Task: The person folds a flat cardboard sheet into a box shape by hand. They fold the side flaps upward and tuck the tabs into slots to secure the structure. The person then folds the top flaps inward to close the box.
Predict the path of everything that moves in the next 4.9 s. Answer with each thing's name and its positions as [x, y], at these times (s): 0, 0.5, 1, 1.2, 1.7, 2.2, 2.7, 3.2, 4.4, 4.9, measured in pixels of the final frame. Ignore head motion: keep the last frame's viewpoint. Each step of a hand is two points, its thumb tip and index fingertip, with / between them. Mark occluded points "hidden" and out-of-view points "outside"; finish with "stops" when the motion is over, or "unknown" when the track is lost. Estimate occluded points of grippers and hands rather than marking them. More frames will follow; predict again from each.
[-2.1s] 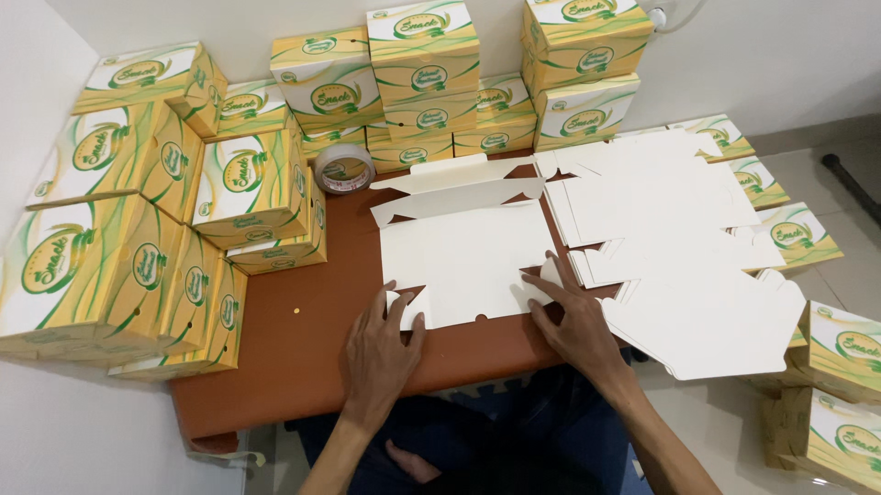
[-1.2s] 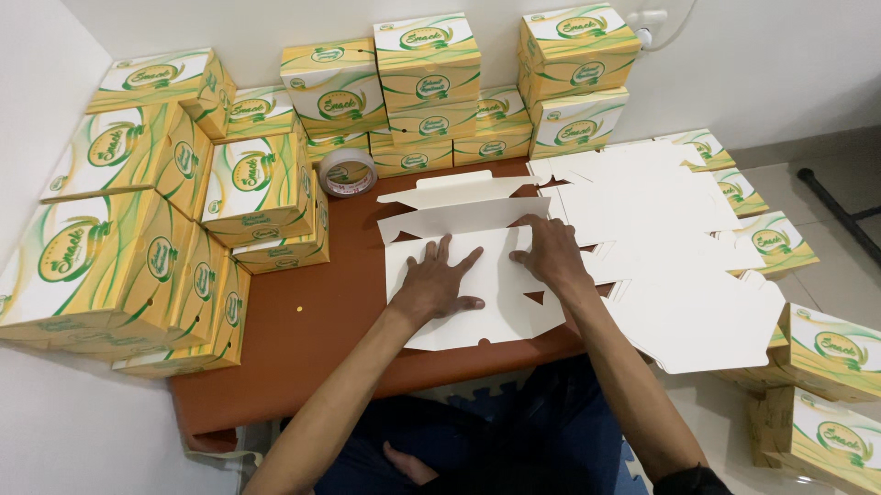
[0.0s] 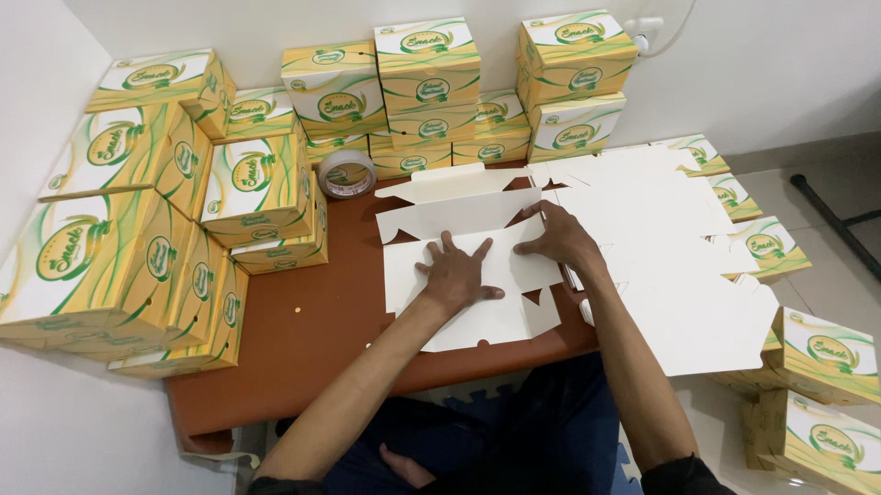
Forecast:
left hand: [503, 293]/[487, 240] [504, 295]/[487, 241] [493, 292]/[470, 242] [473, 306]/[457, 242] [409, 256]/[414, 244] [394, 244]/[394, 247] [393, 236]/[384, 237] [434, 241]/[434, 245] [447, 278]/[429, 277] [486, 393]/[486, 301]
right hand: [521, 251]/[529, 215] [498, 218]/[506, 204] [493, 212]/[483, 228] [450, 256]/[470, 242] [498, 280]/[481, 251] [497, 275]/[458, 259] [499, 276]/[457, 261] [500, 278]/[456, 263] [502, 275]/[499, 250] [531, 276]/[529, 255]

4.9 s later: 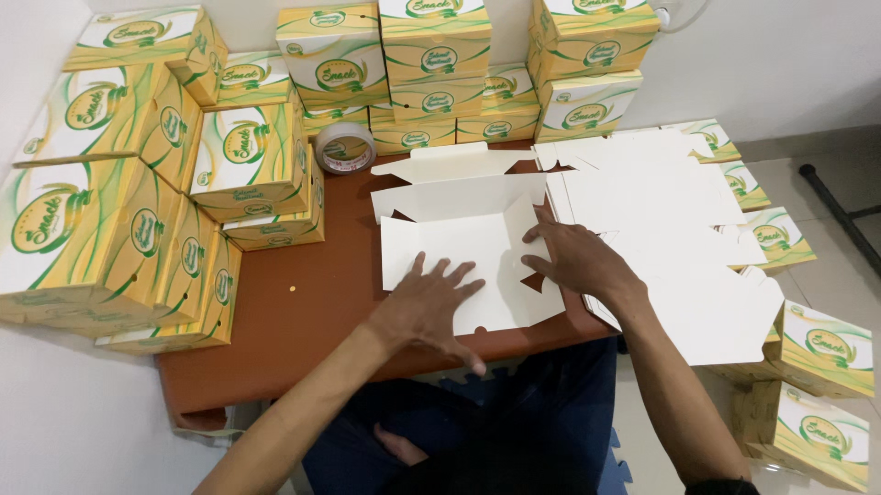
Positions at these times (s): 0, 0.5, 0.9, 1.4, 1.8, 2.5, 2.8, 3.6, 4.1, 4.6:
folding cardboard snack box, white inside: [464, 237] [463, 231] [463, 227] [464, 223] [465, 237] [472, 242] [504, 234] [502, 226] [501, 219] [506, 218]
left hand: [484, 382]/[485, 287] [450, 316]/[474, 281] [465, 290]/[474, 285] [465, 279]/[445, 294] [436, 330]/[475, 296] [430, 329]/[478, 302] [416, 293]/[449, 280] [426, 306]/[442, 300] [442, 273]/[448, 249] [455, 265]/[449, 258]
right hand: [533, 262]/[531, 241] [524, 232]/[532, 244] [540, 216]/[534, 243] [554, 198]/[536, 232] [536, 248]/[536, 254] [563, 183]/[556, 178] [602, 221]/[604, 211] [508, 276]/[501, 274] [489, 271]/[480, 256] [487, 274]/[487, 261]

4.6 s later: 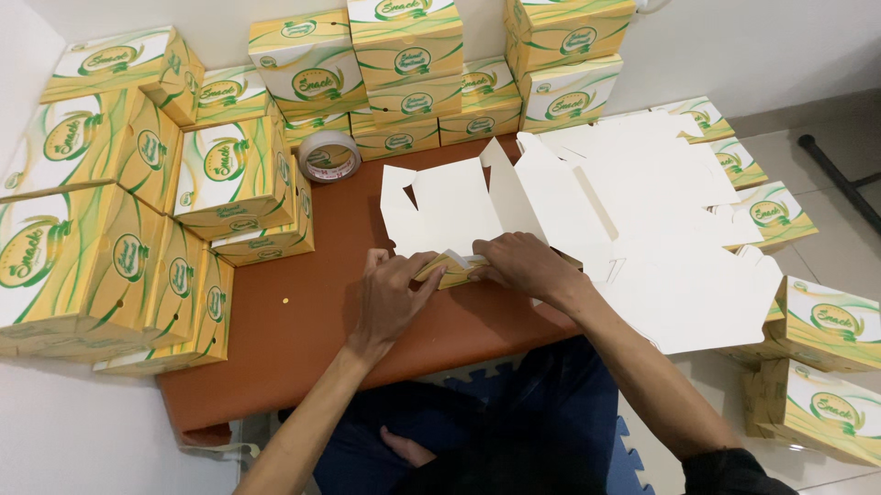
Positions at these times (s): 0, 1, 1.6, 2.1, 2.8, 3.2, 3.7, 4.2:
left hand: [444, 267]/[437, 261] [456, 270]/[448, 267] [464, 277]/[458, 266] [471, 273]/[467, 262] [468, 272]/[467, 263] [470, 272]/[465, 264] [466, 272]/[460, 264] [461, 271]/[459, 266]
right hand: [478, 274]/[478, 260] [479, 271]/[467, 249] [483, 268]/[477, 253] [575, 289]/[516, 239] [502, 250]/[504, 240] [499, 256]/[499, 247] [491, 262]/[495, 254] [487, 271]/[490, 257]

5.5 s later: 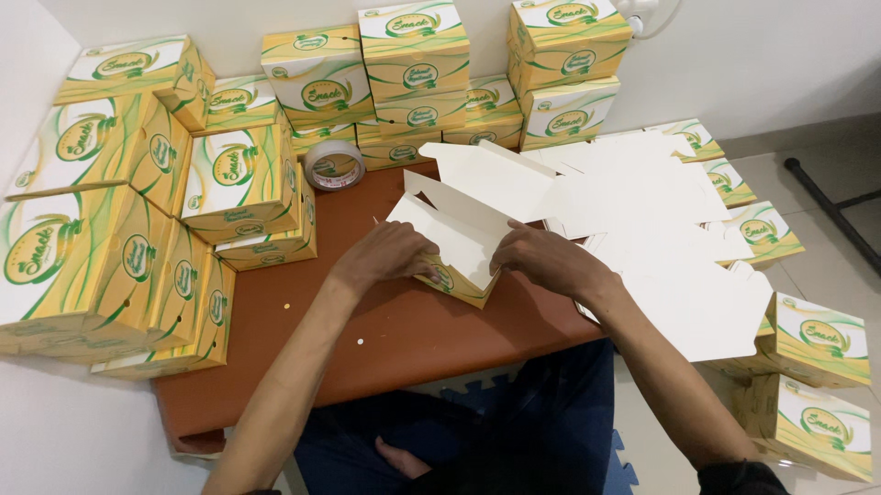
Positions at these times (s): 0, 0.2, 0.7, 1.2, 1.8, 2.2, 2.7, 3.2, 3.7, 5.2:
folding cardboard snack box, white inside: [465, 223] [459, 220] [450, 221] [448, 222] [443, 237] [436, 238] [426, 241] [409, 251] [411, 247] [413, 242]
left hand: [435, 275]/[421, 267] [436, 270]/[420, 267] [443, 277]/[429, 269] [438, 283]/[431, 271] [433, 312]/[436, 293] [440, 331]/[437, 300] [460, 320]/[464, 308] [428, 342]/[453, 298] [444, 327]/[465, 295] [418, 317]/[449, 300]
right hand: [503, 272]/[496, 275] [493, 293]/[483, 273] [468, 285]/[472, 265] [473, 287]/[470, 264] [473, 309]/[464, 277] [483, 303]/[468, 288] [486, 301]/[468, 290] [493, 299]/[489, 308] [508, 282]/[507, 293] [509, 290]/[488, 287]

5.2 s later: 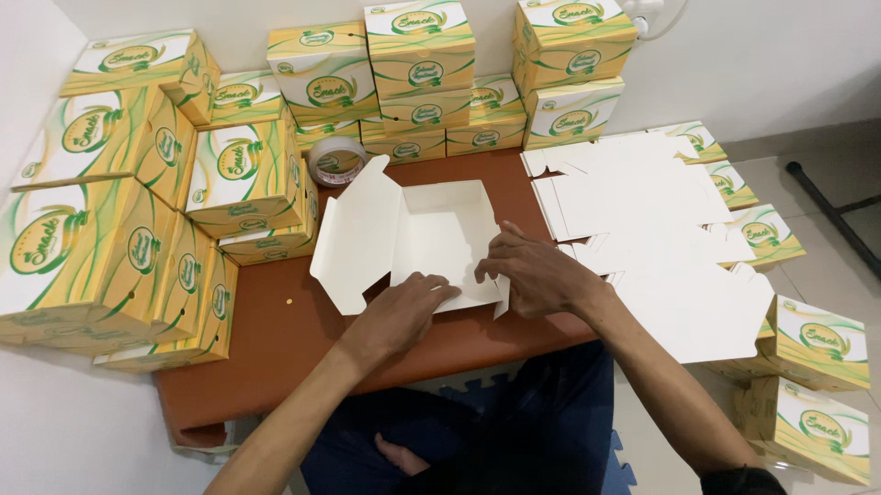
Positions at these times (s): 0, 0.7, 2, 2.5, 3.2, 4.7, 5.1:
left hand: [421, 314]/[453, 298] [426, 321]/[451, 292] [443, 277]/[446, 260] [447, 274]/[442, 255] [442, 269]/[441, 255] [432, 264]/[429, 263] [438, 264]/[433, 245]
right hand: [513, 288]/[492, 285] [488, 317]/[484, 293] [478, 259]/[480, 243] [484, 254]/[488, 243] [471, 262]/[479, 257] [462, 268]/[470, 250] [463, 271]/[467, 249]

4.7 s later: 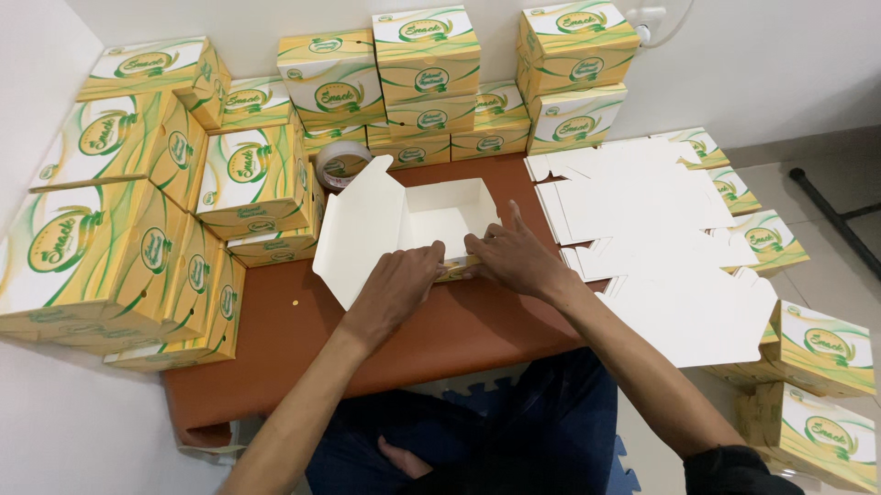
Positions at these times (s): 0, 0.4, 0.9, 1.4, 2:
left hand: [438, 267]/[435, 266] [443, 267]/[439, 248] [443, 270]/[435, 253] [439, 266]/[441, 255] [445, 265]/[439, 260]

